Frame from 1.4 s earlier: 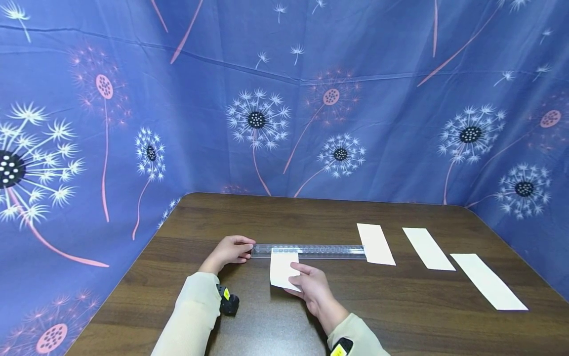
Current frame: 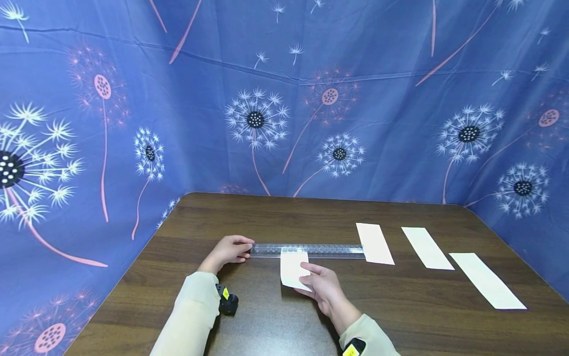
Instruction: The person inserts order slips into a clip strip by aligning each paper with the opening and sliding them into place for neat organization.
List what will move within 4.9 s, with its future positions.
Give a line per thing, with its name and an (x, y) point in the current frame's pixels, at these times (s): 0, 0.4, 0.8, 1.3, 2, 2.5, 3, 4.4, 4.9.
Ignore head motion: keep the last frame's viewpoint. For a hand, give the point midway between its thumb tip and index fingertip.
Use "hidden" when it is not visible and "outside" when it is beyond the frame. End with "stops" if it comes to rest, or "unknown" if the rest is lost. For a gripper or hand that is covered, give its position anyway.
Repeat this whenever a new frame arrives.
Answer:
white paper order slip: (295, 269) (297, 269) (299, 269) (303, 270) (310, 269) (314, 269) (319, 270) (333, 270) (337, 271)
right hand: (305, 277) (308, 276) (310, 276) (313, 276) (320, 276) (326, 276) (331, 276) (345, 276) (349, 276)

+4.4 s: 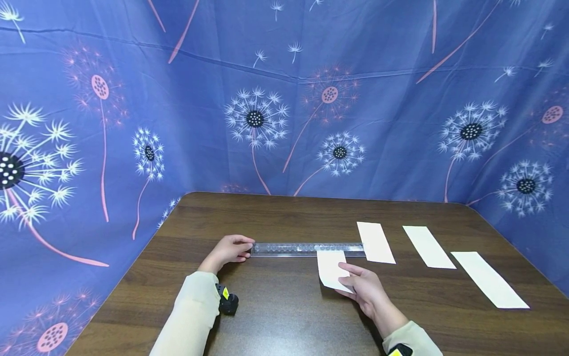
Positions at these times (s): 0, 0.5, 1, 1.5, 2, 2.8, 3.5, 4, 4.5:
white paper order slip: (333, 270) (337, 271) (341, 271) (346, 270) (349, 270) (351, 270) stops
right hand: (346, 276) (350, 276) (355, 276) (359, 275) (361, 275) (366, 276) stops

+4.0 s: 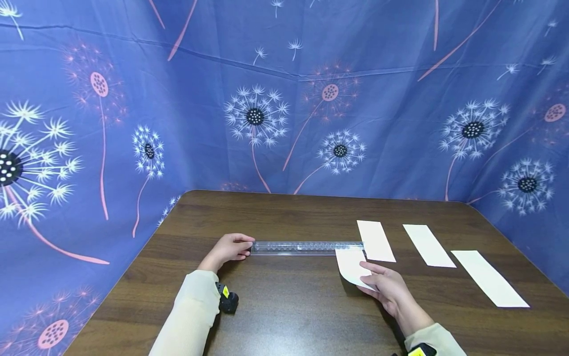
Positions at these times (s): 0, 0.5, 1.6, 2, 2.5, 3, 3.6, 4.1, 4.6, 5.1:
right hand: (367, 275) (369, 274) (379, 270) (389, 268) (401, 264) (406, 259) (407, 250) (398, 248) (391, 250) (388, 252)

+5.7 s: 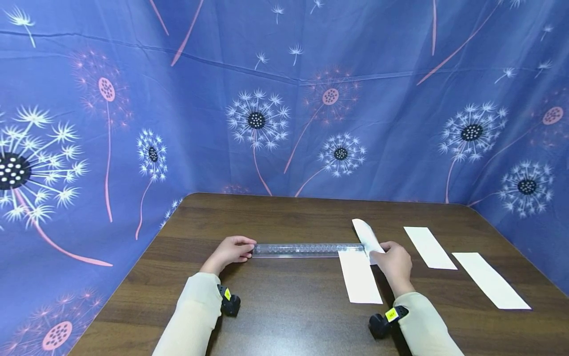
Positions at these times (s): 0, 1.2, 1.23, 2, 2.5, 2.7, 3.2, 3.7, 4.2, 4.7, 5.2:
white paper order slip: (369, 240) (389, 244) (389, 244) (383, 242) (373, 241) (371, 239) (366, 239) (360, 238) (355, 237) (350, 235) (342, 236)
right hand: (386, 254) (397, 254) (397, 254) (390, 253) (382, 251) (380, 250) (376, 248) (369, 247) (363, 246) (358, 243) (350, 244)

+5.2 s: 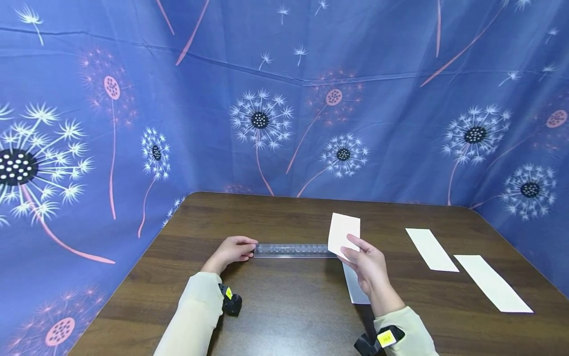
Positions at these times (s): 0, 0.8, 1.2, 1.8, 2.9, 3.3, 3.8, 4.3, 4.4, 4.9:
white paper order slip: (344, 236) (332, 237) (324, 237) (316, 240) (296, 246) (291, 248) (285, 252) (279, 256) (278, 257) (272, 261)
right hand: (352, 244) (339, 245) (332, 245) (322, 247) (303, 256) (298, 257) (291, 262) (286, 265) (284, 266) (277, 270)

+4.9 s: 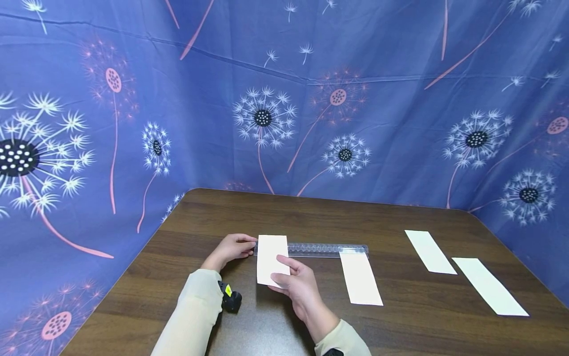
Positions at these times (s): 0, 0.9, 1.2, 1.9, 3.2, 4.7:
white paper order slip: (273, 260) (265, 267) (263, 270) (263, 275) (264, 269) (275, 269)
right hand: (278, 270) (271, 277) (268, 280) (268, 285) (270, 279) (281, 278)

